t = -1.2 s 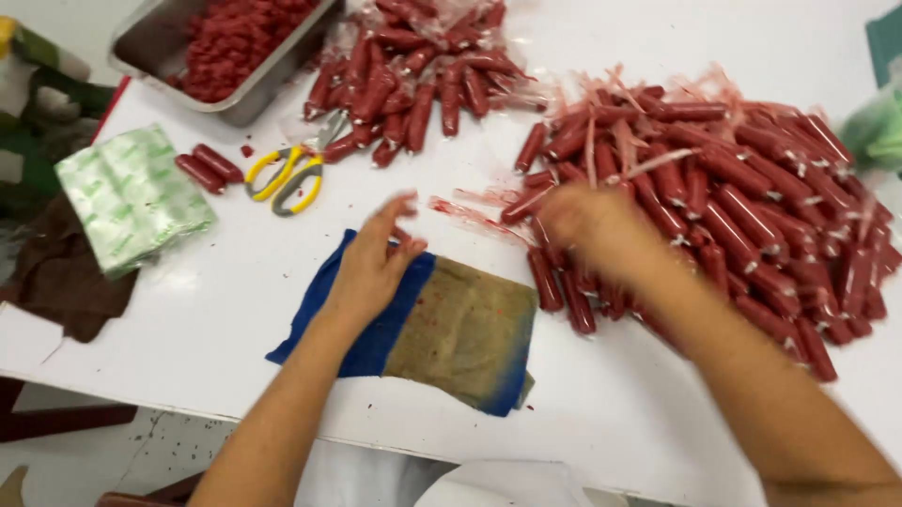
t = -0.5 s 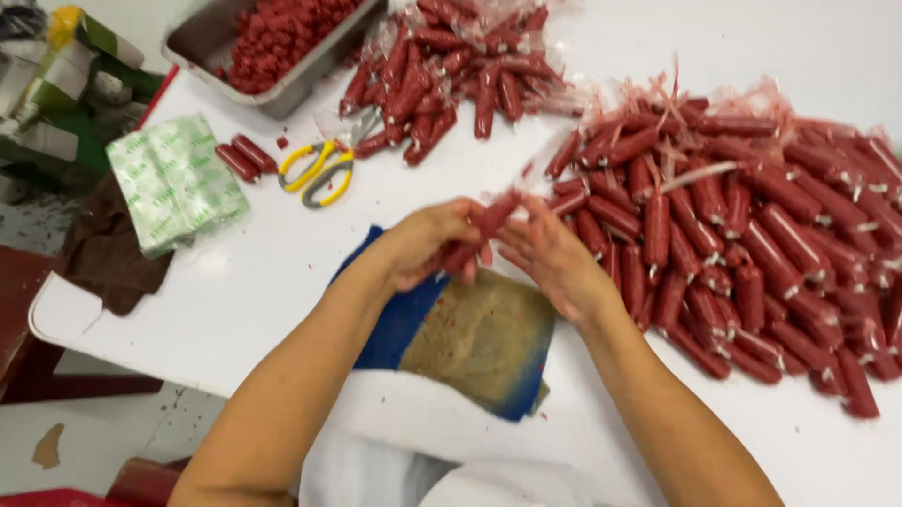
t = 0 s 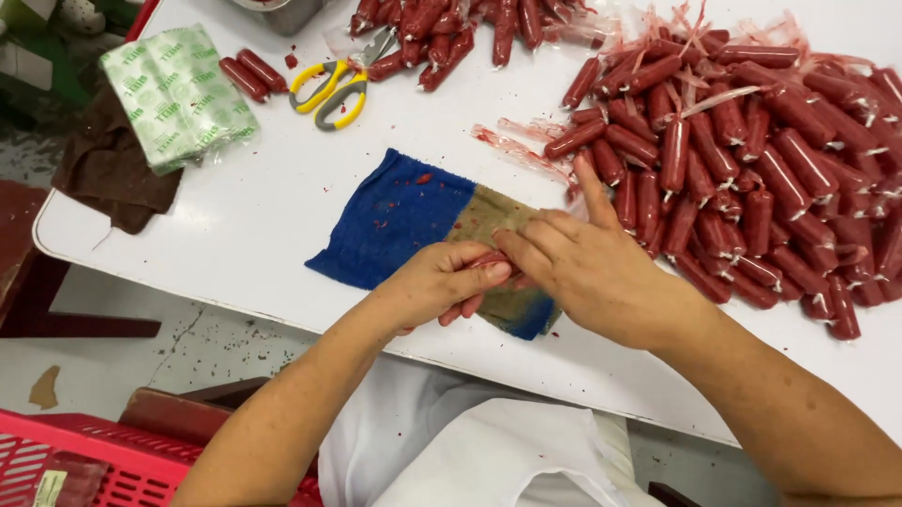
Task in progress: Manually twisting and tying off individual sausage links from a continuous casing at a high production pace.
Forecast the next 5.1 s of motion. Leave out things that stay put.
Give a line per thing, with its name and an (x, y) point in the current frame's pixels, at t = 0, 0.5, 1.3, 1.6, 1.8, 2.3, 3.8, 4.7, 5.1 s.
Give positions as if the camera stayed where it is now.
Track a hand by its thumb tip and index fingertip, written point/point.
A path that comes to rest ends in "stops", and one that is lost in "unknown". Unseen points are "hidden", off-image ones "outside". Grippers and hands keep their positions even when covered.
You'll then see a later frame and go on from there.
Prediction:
red sausage in clear casing: (476, 275) (472, 276) (391, 261) (337, 272) (315, 227) (358, 133) (474, 237) (492, 258) (510, 301)
left hand: (508, 269)/(493, 291) (501, 308)/(498, 261) (426, 265)/(434, 201) (365, 263)/(389, 251) (335, 212)/(348, 215) (349, 104)/(368, 107) (502, 276)/(507, 292) (492, 263)/(464, 230) (486, 239)/(485, 248)
right hand: (541, 266)/(501, 234) (503, 268)/(489, 270) (471, 194)/(455, 189) unknown

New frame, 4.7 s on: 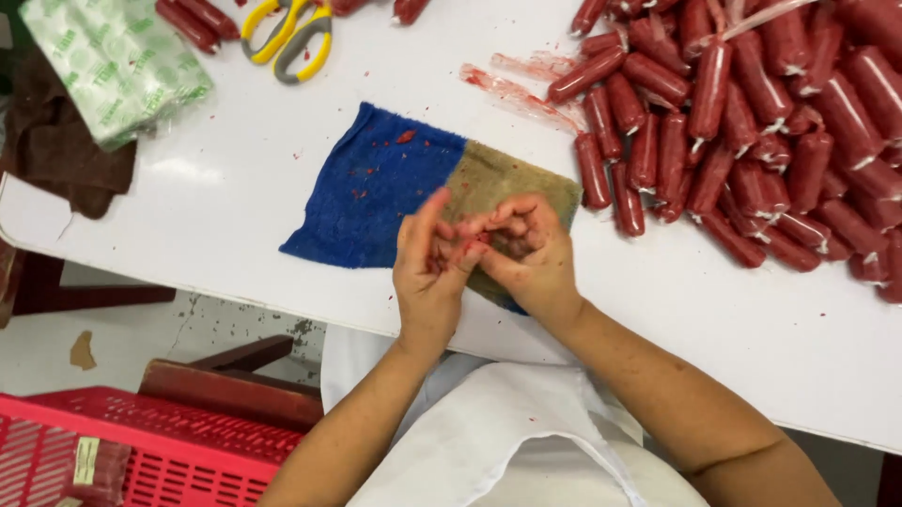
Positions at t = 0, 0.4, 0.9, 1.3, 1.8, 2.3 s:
red sausage in clear casing: (479, 239) (500, 290) hidden hidden hidden hidden
red sausage in clear casing: outside outside outside (510, 140) (431, 214) (364, 289)
left hand: (478, 248)/(445, 210) (468, 221)/(471, 229) outside (537, 151)/(539, 152) (455, 237)/(430, 218) (375, 306)/(413, 212)
right hand: (470, 245)/(491, 219) (475, 254)/(471, 271) (605, 112)/(602, 67) (558, 135)/(528, 78) (450, 195)/(442, 188) (420, 216)/(419, 216)

